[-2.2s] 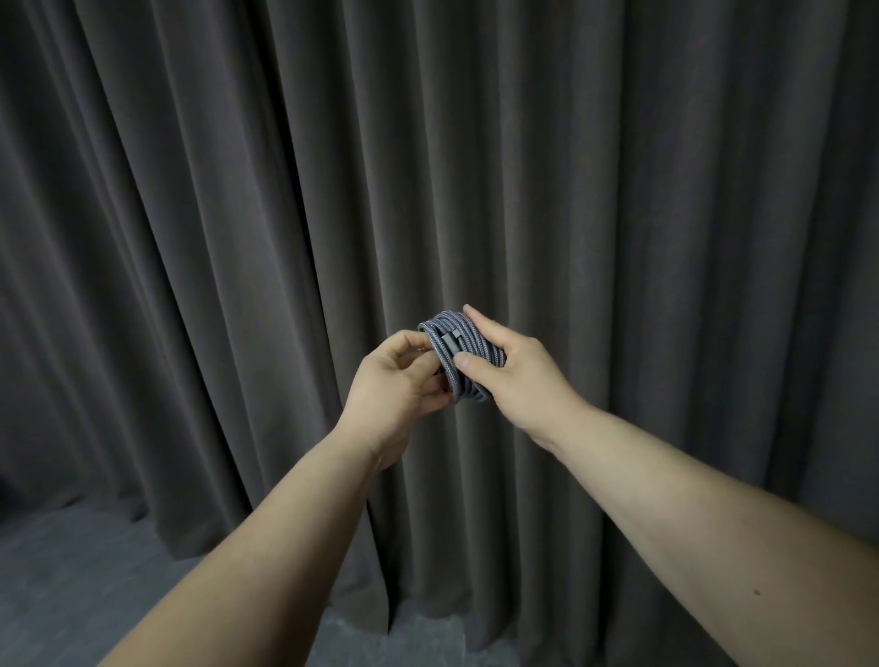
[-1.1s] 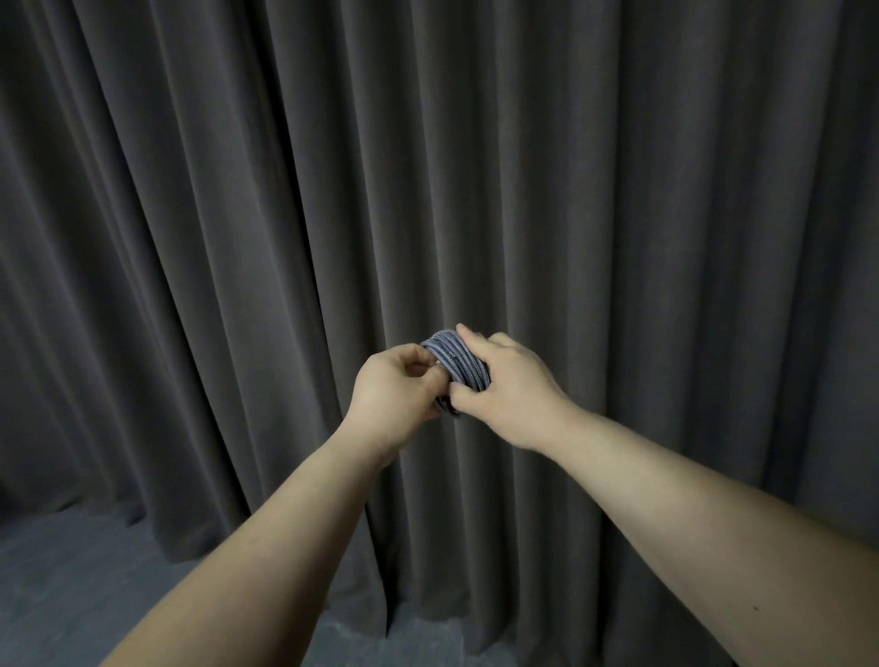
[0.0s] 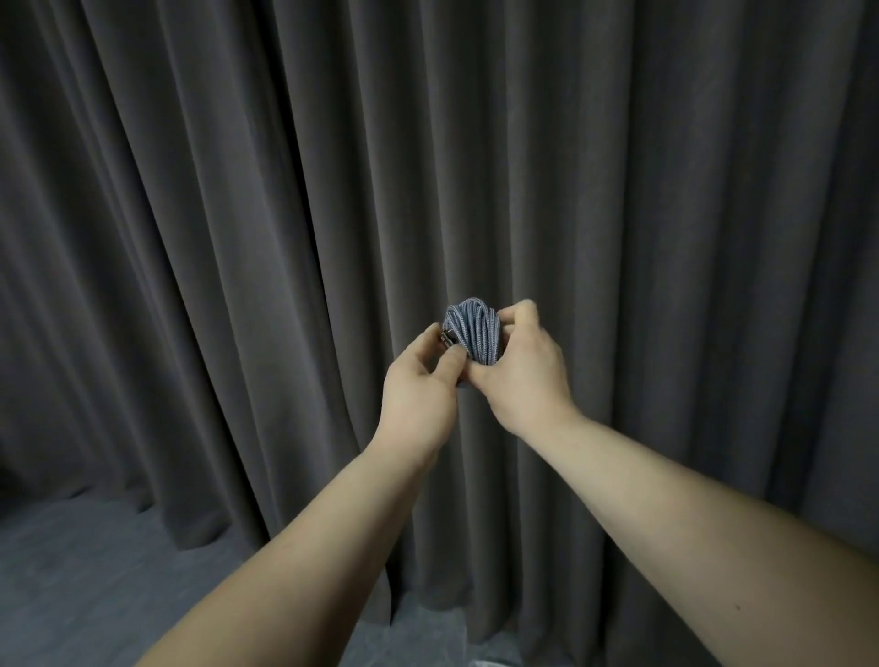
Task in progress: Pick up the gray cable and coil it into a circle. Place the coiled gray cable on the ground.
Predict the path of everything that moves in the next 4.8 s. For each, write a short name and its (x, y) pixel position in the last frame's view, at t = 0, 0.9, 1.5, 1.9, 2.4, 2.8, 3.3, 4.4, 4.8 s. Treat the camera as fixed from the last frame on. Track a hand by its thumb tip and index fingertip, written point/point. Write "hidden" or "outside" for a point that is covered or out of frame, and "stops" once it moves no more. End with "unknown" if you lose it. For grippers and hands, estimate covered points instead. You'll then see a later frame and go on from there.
gray braided cable: (471, 334) (453, 355) (466, 357) (463, 357) (453, 395) (481, 459) (566, 602) outside outside
left hand: (457, 347)/(459, 317) (467, 368)/(424, 311) (446, 349)/(455, 323) (448, 354)/(458, 331) (439, 375)/(440, 374) (458, 460)/(462, 449) (543, 618)/(540, 602) outside outside
right hand: (455, 355)/(492, 323) (462, 331)/(472, 328) (482, 307)/(466, 318) (472, 319)/(478, 330) (465, 378)/(467, 391) (493, 451)/(494, 461) (564, 610)/(569, 612) outside outside

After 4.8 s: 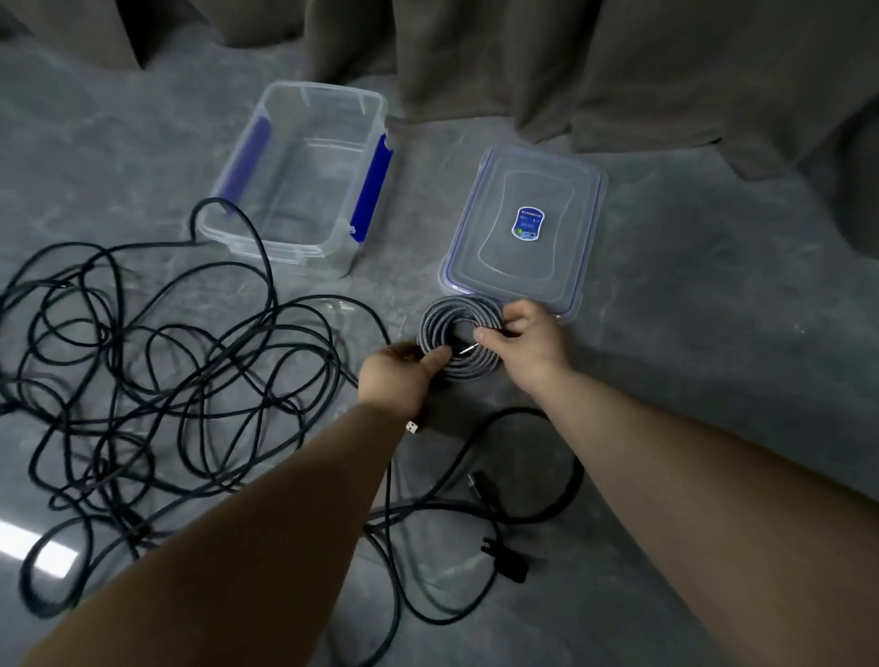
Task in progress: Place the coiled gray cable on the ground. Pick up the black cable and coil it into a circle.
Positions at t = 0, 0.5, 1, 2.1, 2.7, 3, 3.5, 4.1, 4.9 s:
thick black cable: (446, 514) (446, 514) (446, 514) (355, 536) (390, 525) (371, 533) (266, 578) (312, 551) (18, 492)
left hand: (451, 344)/(437, 349) (430, 320)/(424, 352) (441, 329)/(439, 350) (299, 474)/(295, 450) (400, 493)/(374, 484) (355, 461)/(347, 448) (157, 455)/(160, 431) (150, 484)/(162, 460) outside
right hand: (473, 331)/(492, 314) (475, 326)/(485, 306) (479, 331)/(495, 297) (424, 463)/(410, 442) (478, 444)/(501, 426) (431, 480)/(428, 465) (325, 437)/(312, 429) (352, 547)/(345, 522) outside

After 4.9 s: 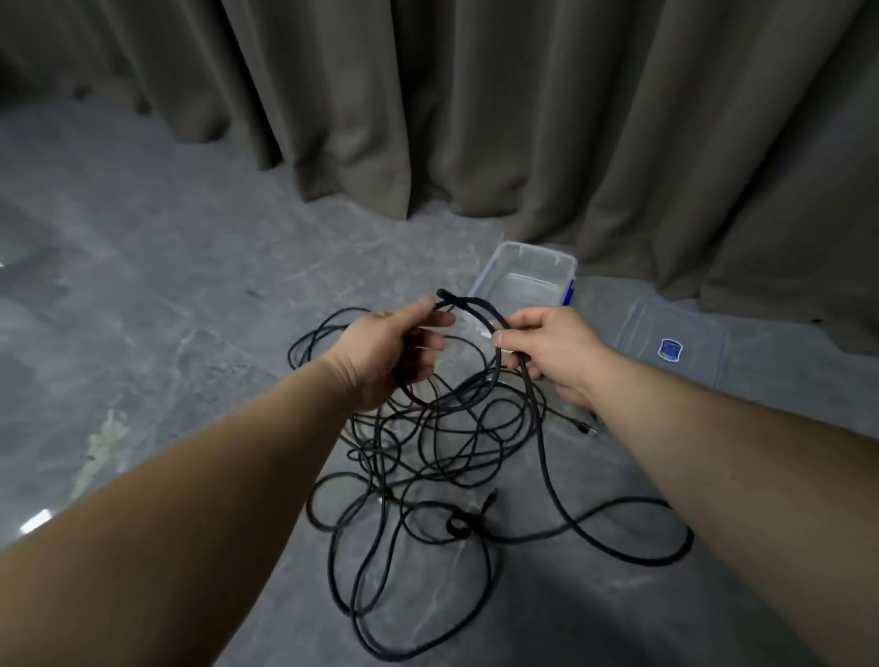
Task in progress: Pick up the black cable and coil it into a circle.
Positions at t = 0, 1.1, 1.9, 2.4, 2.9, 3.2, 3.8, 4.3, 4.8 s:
thick black cable: (488, 399) (392, 289) hidden hidden hidden hidden hidden hidden hidden
left hand: (429, 298)/(452, 323) (344, 195)/(365, 177) unknown
right hand: (490, 338)/(492, 331) (433, 320)/(468, 352) unknown

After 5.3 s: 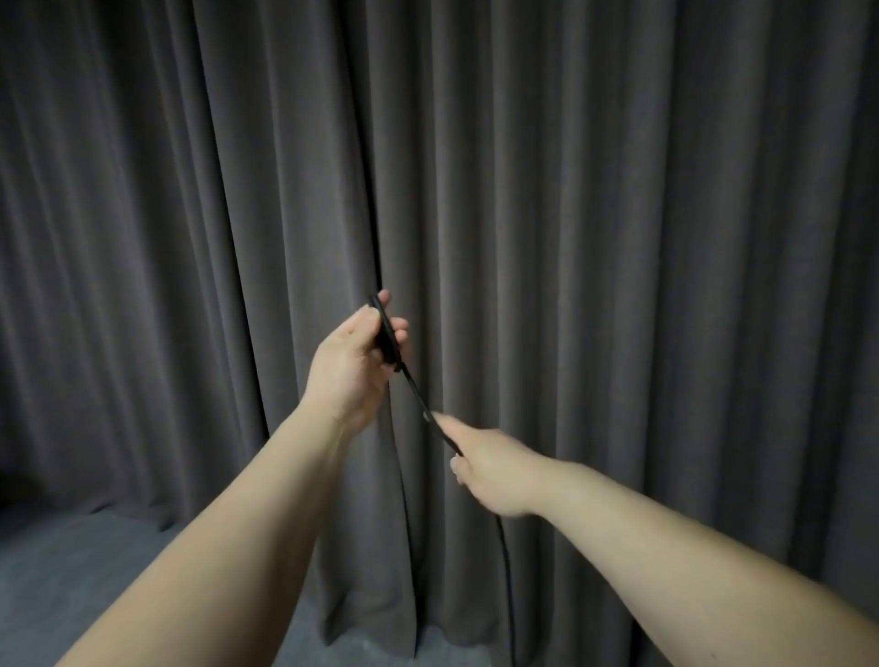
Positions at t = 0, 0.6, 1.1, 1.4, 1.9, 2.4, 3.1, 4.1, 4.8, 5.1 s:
thick black cable: (390, 342) (415, 405) (398, 404) (401, 401) (362, 337) (409, 395) (433, 401) (442, 383) (448, 388) (395, 336)
left hand: (378, 310)/(395, 294) (413, 364)/(437, 397) (376, 353)/(410, 379) (385, 366)/(426, 372) (359, 311)/(372, 296) (403, 370)/(427, 373) (424, 358)/(440, 386) (430, 357)/(446, 370) (445, 360)/(453, 381) (370, 310)/(373, 322)
right hand: (452, 452)/(420, 409) (426, 394)/(465, 392) (426, 363)/(448, 378) (425, 364)/(417, 379) (421, 450)/(393, 416) (424, 357)/(427, 354) (446, 342)/(440, 383) (458, 325)/(453, 370) (457, 320)/(448, 374) (447, 434)/(439, 417)

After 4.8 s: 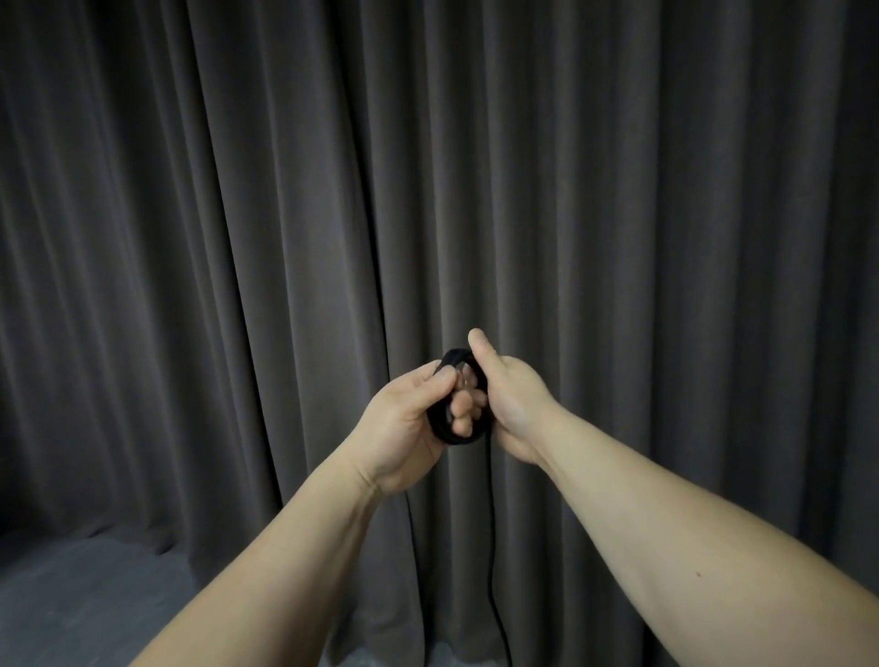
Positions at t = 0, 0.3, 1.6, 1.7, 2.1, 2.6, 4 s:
thick black cable: (460, 396) (406, 347) (430, 397) (432, 394) (437, 385) (364, 356) (447, 415)
left hand: (457, 369)/(466, 389) (381, 323)/(385, 334) (428, 369)/(432, 382) (421, 368)/(438, 378) (423, 357)/(441, 372) (356, 330)/(353, 344) (424, 373)/(446, 406)
right hand: (466, 329)/(460, 383) (458, 443)/(450, 426) (469, 355)/(469, 353) (465, 355)/(463, 353) (460, 355)/(454, 356) (444, 461)/(421, 439) (444, 362)/(439, 358)

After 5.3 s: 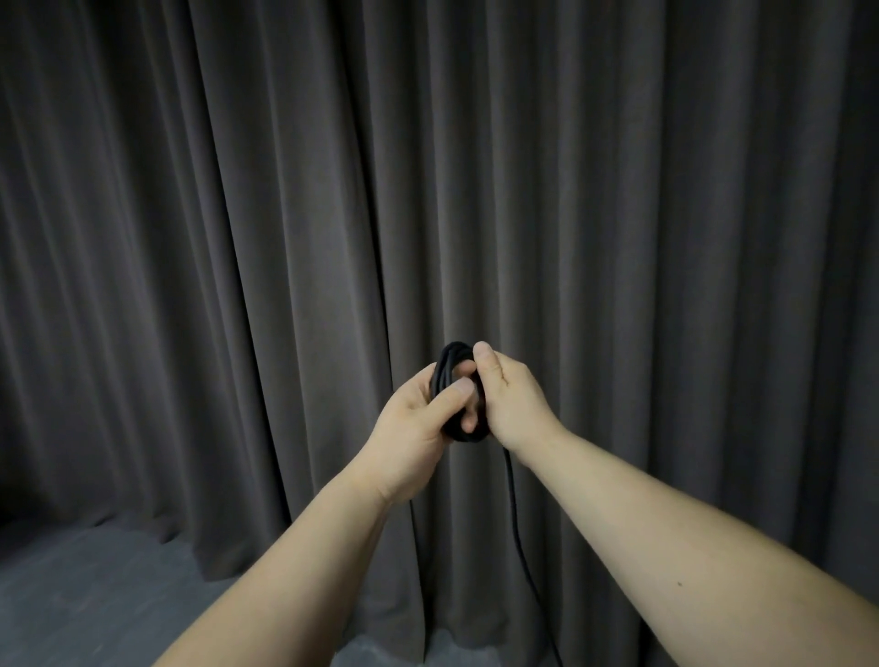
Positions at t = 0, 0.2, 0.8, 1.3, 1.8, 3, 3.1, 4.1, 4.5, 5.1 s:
thick black cable: (460, 392) (458, 386) (418, 362) (406, 379) (433, 410) (454, 419) (464, 415) (482, 368) (486, 367) (477, 381)
left hand: (470, 381)/(477, 380) (466, 369)/(474, 376) (393, 327)/(408, 345) (401, 345)/(412, 367) (435, 380)/(450, 395) (449, 379)/(462, 415) (460, 373)/(455, 412) (494, 354)/(492, 361) (491, 351)/(495, 363) (496, 365)/(485, 372)
right hand: (477, 341)/(457, 378) (482, 339)/(461, 375) (463, 416)/(456, 409) (433, 419)/(411, 422) (452, 410)/(453, 400) (454, 363)/(478, 366) (464, 358)/(490, 365) (509, 368)/(495, 370) (506, 367)/(527, 357) (486, 354)/(499, 344)

